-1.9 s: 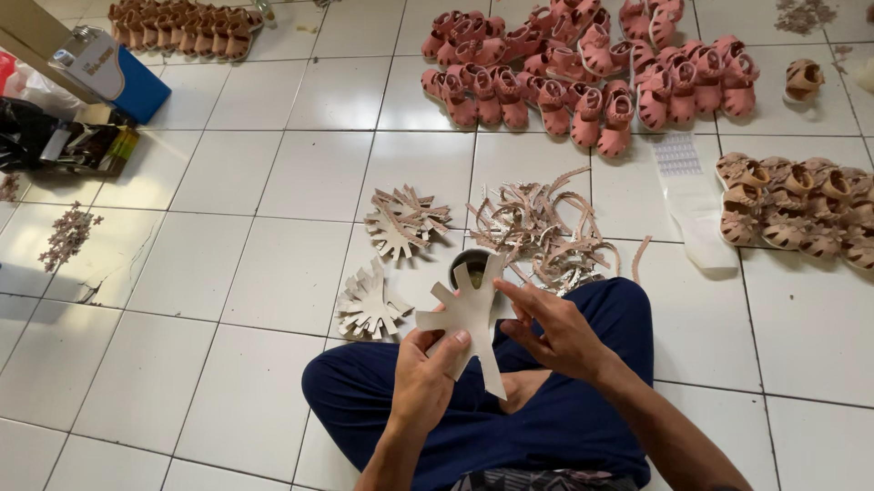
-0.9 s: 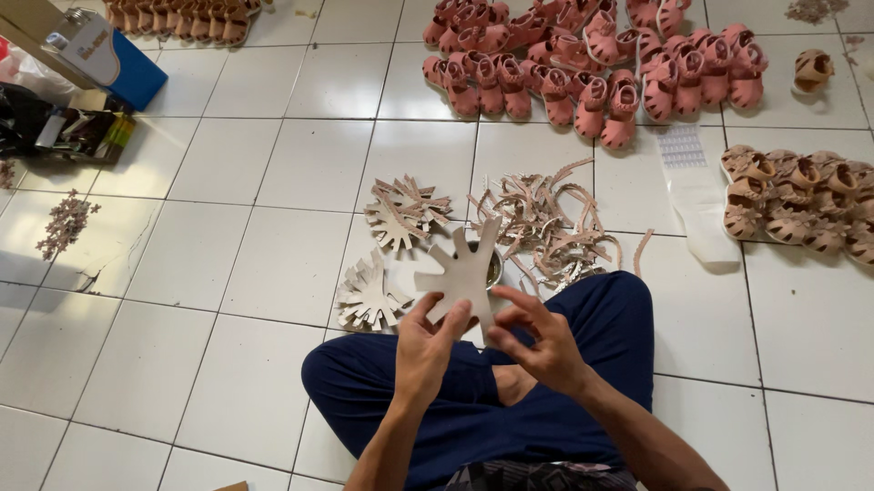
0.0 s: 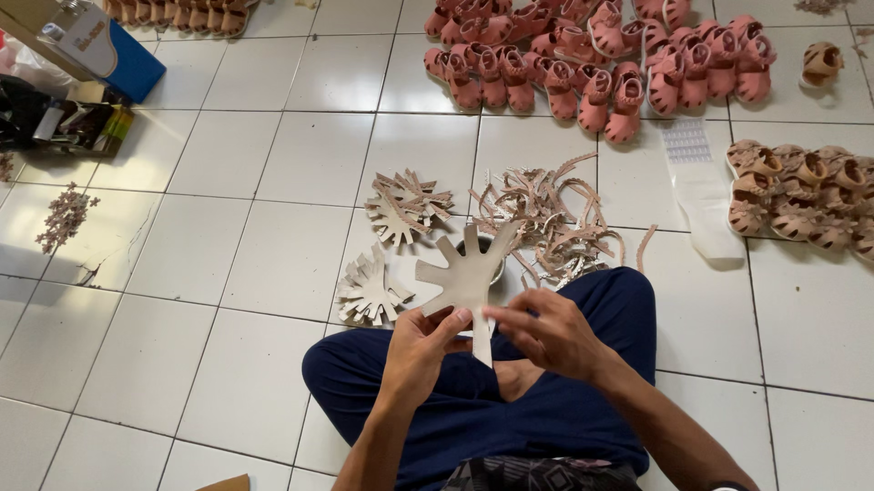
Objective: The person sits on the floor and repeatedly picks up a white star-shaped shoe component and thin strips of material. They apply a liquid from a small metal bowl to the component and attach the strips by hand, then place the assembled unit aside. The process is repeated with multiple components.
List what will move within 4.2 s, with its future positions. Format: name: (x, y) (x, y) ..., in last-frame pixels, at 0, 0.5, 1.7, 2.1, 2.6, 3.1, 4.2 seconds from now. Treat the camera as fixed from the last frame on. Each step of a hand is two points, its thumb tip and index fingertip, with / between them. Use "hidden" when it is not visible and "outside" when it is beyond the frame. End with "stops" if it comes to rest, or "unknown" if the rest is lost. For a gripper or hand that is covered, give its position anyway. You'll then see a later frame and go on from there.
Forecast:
white star-shaped shoe component: (468, 280) (465, 274) (433, 250) (466, 253) (479, 252) (490, 271) (504, 322)
thin pinkish-beige strip: (569, 164) (569, 164) (569, 164) (569, 164) (569, 164) (569, 175) (503, 273)
left hand: (465, 311)/(479, 306) (462, 305)/(474, 300) (445, 274)/(443, 261) (463, 260)/(469, 262) (470, 256)/(468, 256) (476, 266)/(474, 268) (482, 275)/(501, 284)
right hand: (504, 331)/(490, 308) (498, 339)/(482, 320) (525, 331)/(518, 308) (584, 257)/(603, 230) (562, 185)/(598, 161) (554, 189)/(591, 159) (524, 309)/(540, 239)

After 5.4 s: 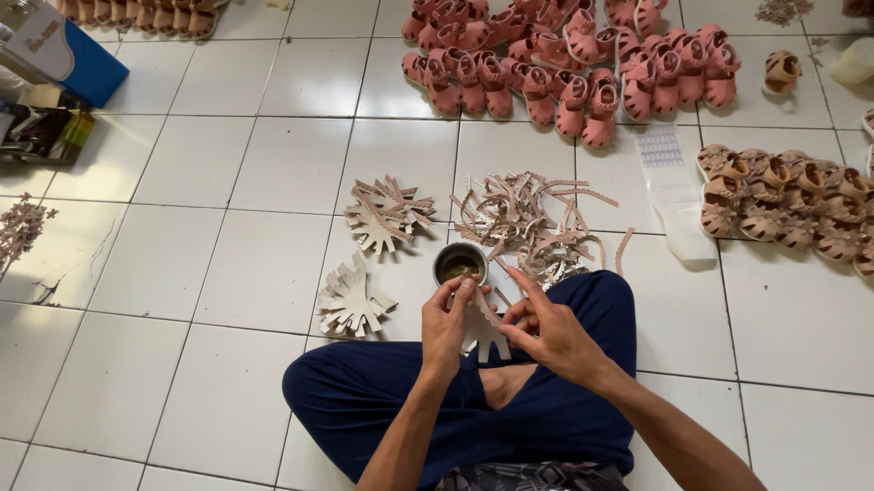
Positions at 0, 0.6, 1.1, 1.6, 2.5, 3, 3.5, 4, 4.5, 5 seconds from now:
white star-shaped shoe component: (481, 325) (479, 315) (474, 310) (478, 295) stops
thin pinkish-beige strip: (483, 306) (477, 292) (482, 291) (476, 278) (474, 283) (474, 283) (481, 282) stops
left hand: (467, 281)/(480, 278) (458, 275)/(469, 268) (452, 271)/(464, 261) (460, 287)/(459, 284) (467, 292)/(454, 283) (468, 291)/(456, 284) (466, 286)/(469, 284) (460, 282)/(466, 277) (434, 276)/(439, 262) (479, 291)/(464, 270)
right hand: (504, 331)/(512, 265) (506, 322)/(517, 269) (492, 314)/(501, 264) (507, 284)/(545, 228) (513, 274)/(534, 237) (522, 266)/(534, 239) (499, 285)/(523, 243) (500, 283)/(523, 243) (505, 282)/(526, 245) (497, 284)/(519, 245)

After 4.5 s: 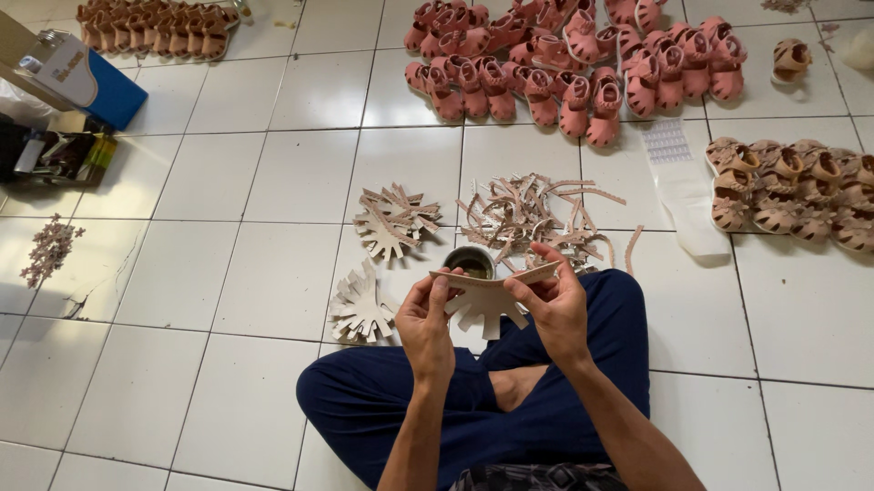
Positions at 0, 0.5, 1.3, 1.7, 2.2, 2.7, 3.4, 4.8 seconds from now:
white star-shaped shoe component: (489, 299) (490, 302) (488, 301) (486, 301) (486, 299) (482, 300) (473, 310) (391, 224)
thin pinkish-beige strip: (492, 281) (490, 287) (487, 286) (490, 284) (490, 284) (478, 286) (480, 297) (399, 211)
left hand: (441, 280)/(446, 266) (486, 293)/(471, 274) (476, 294)/(455, 270) (459, 288)/(437, 262) (475, 296)/(466, 272) (470, 292)/(470, 282) (463, 288)/(460, 281) (370, 250)/(346, 254)
right hand: (512, 284)/(533, 247) (504, 286)/(526, 246) (503, 285)/(521, 246) (510, 285)/(529, 251) (511, 283)/(527, 251) (503, 279)/(518, 247) (505, 302)/(514, 270) (507, 284)/(514, 264)

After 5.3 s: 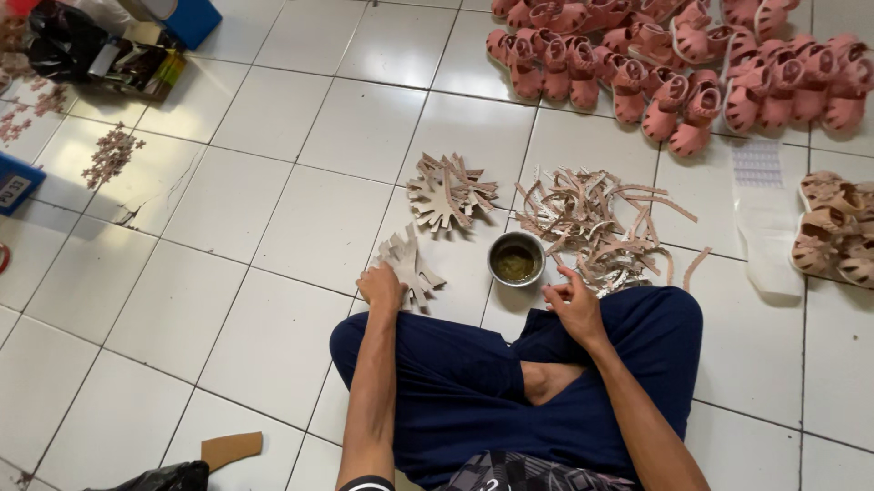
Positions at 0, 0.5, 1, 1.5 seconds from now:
white star-shaped shoe component: (407, 270) (421, 279) (453, 286) (502, 325)
left hand: (403, 273)/(384, 259) (414, 275)/(410, 271) (445, 293)/(449, 276) (482, 328)/(489, 284)
right hand: (534, 277)/(552, 253) (482, 276)/(504, 244) (500, 297)/(515, 271) (593, 332)/(542, 276)

